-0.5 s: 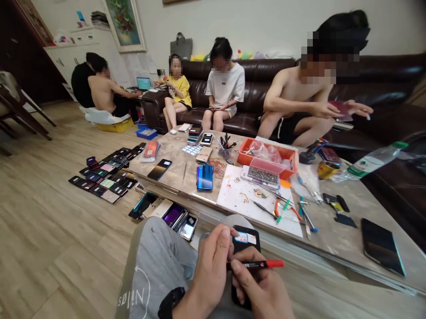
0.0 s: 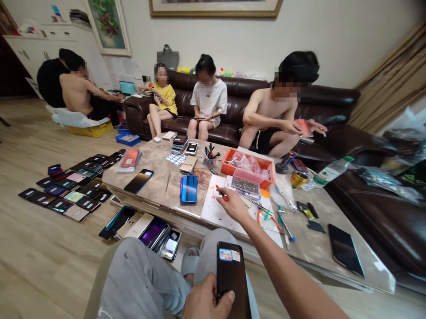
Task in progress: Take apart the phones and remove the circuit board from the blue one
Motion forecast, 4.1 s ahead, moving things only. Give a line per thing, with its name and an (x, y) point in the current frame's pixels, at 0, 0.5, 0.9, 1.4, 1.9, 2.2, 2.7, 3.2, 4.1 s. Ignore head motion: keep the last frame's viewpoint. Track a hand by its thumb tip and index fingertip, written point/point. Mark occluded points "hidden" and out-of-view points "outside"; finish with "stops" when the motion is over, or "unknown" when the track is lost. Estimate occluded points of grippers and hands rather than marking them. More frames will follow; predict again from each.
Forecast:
black phone with sticker: (232, 279) (211, 256) (208, 271) outside (225, 271) (244, 250) (246, 220) (242, 202) (190, 174)
red marker pen: (222, 194) (208, 181) stops
left hand: (232, 294)/(216, 297) (202, 267)/(194, 279) (202, 261)/(198, 272) (210, 275)/(209, 285) (220, 240)/(219, 260) (242, 216)/(243, 227) (247, 185)/(248, 200) (246, 181)/(246, 190) (195, 168)/(193, 169)
right hand: (216, 194)/(217, 190) (215, 196)/(213, 197) (210, 254)/(212, 278) (218, 305)/outside (222, 297)/(218, 318) (241, 264)/(241, 287) (246, 204)/(246, 216) (246, 187)/(250, 201) (207, 179)/(208, 182)

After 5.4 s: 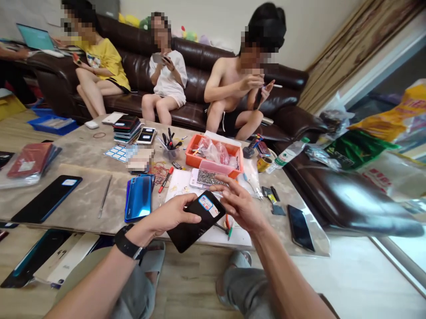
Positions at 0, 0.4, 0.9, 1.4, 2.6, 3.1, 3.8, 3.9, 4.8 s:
black phone with sticker: (196, 221) (195, 212) (193, 195) (192, 193) (206, 204) (180, 191) (192, 197) (187, 191) (97, 160)
thin rubber band: hidden (204, 201) (200, 187) (199, 193) hidden (183, 183) (195, 187) (188, 179) hidden
left hand: (206, 222)/(206, 210) (203, 207)/(194, 194) (197, 189)/(193, 176) (192, 187)/(187, 176) (201, 208)/(208, 201) (178, 183)/(172, 174) (185, 181)/(185, 180) (177, 175)/(179, 176) (109, 167)/(105, 163)
right hand: (221, 192)/(214, 179) (215, 221)/(204, 212) (238, 192)/(241, 198) (219, 204)/(222, 199) (211, 199)/(208, 201) (205, 200)/(201, 195) (210, 192)/(212, 192) (214, 188)/(215, 189) (174, 207)/(174, 212)

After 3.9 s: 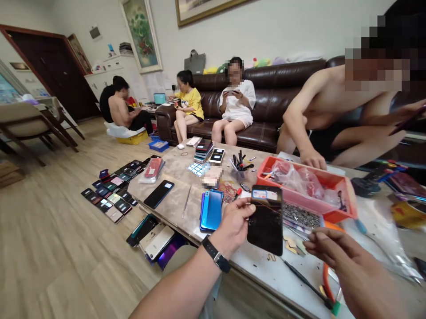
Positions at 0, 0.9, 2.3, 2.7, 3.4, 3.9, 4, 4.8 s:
black phone with sticker: (266, 220) (189, 174) (175, 195) stops
blue phone body: (159, 194) (159, 194) hidden (313, 237) (314, 245) (323, 250) (323, 251) (320, 255)
purple-blue phone back cover: hidden hidden hidden hidden (316, 244) (324, 248) (325, 250) (322, 254)
left hand: (253, 199)/(255, 200) (196, 180)/(192, 177) unknown
right hand: (308, 228)/(306, 230) (253, 233)/(248, 239) (286, 258)/(277, 267) (316, 259)/(302, 235) (316, 267)/(322, 242) (326, 272)/(332, 260) (326, 272)/(334, 265) (322, 266)/(338, 278)

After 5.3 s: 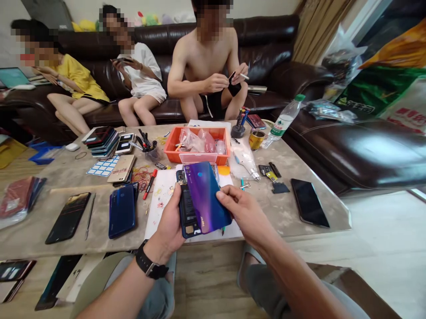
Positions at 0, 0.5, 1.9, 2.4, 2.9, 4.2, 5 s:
purple-blue phone back cover: (208, 198) (228, 191) (225, 203) (223, 202) (222, 201) (222, 201) (218, 205)
left hand: (182, 184)/(201, 183) (193, 191)/(210, 189) (194, 202)/(207, 193) (194, 204)/(206, 194) (192, 202)/(204, 191) (192, 202)/(204, 192) (185, 194)/(193, 188)
right hand: (214, 191)/(221, 201) (221, 189)/(221, 195) (210, 198)/(208, 202) (210, 194)/(208, 203) (213, 192)/(205, 200) (210, 197)/(203, 199) (213, 191)/(199, 200)

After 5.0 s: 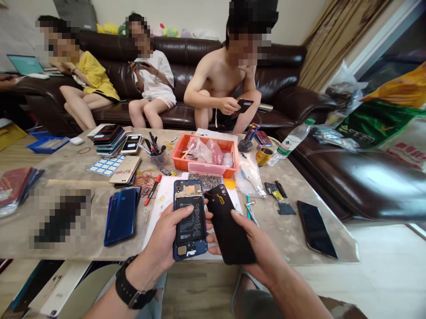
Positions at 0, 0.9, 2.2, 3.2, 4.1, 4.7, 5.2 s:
purple-blue phone back cover: (230, 224) (224, 216) stops
left hand: (195, 207)/(202, 201) (195, 201)/(203, 199) (199, 210)/(206, 203) (199, 215)/(205, 203) stops
right hand: (226, 208)/(209, 215) (230, 206)/(226, 221) (227, 207)/(224, 218) (227, 207)/(223, 217) (227, 207)/(223, 219) (226, 207)/(225, 222) (226, 207)/(226, 222)

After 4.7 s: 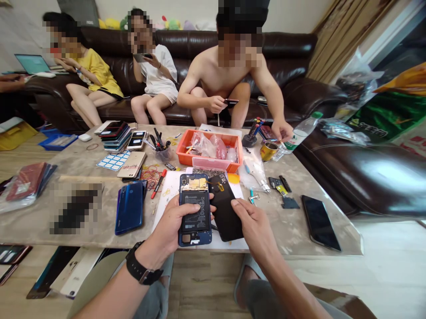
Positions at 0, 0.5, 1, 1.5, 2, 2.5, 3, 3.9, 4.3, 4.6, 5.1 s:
blue phone body: (195, 210) (195, 211) (196, 212) (196, 212) (197, 212) (199, 214) (196, 215) (196, 214) (196, 217) (197, 216) (204, 217)
purple-blue phone back cover: (226, 207) (225, 208) (226, 207) (226, 206) (226, 205) (223, 209) (221, 209) (214, 201) (213, 203) stops
left hand: (204, 206)/(209, 195) (205, 206)/(209, 194) (205, 207)/(211, 196) (205, 206)/(211, 196) (205, 205)/(211, 196) (205, 203)/(211, 196) (201, 199)/(210, 196) (204, 194)/(202, 189) (200, 191)/(200, 189) (197, 190)/(198, 190) (196, 186)/(204, 185)
right hand: (230, 199)/(229, 213) (229, 199)/(229, 214) (230, 200)/(226, 212) (230, 200)/(227, 214) (231, 200)/(229, 213) (223, 202)/(217, 203) (215, 207)/(206, 200) (207, 213)/(207, 199) (207, 213)/(207, 201) (209, 208)/(210, 198) (209, 206)/(211, 197)

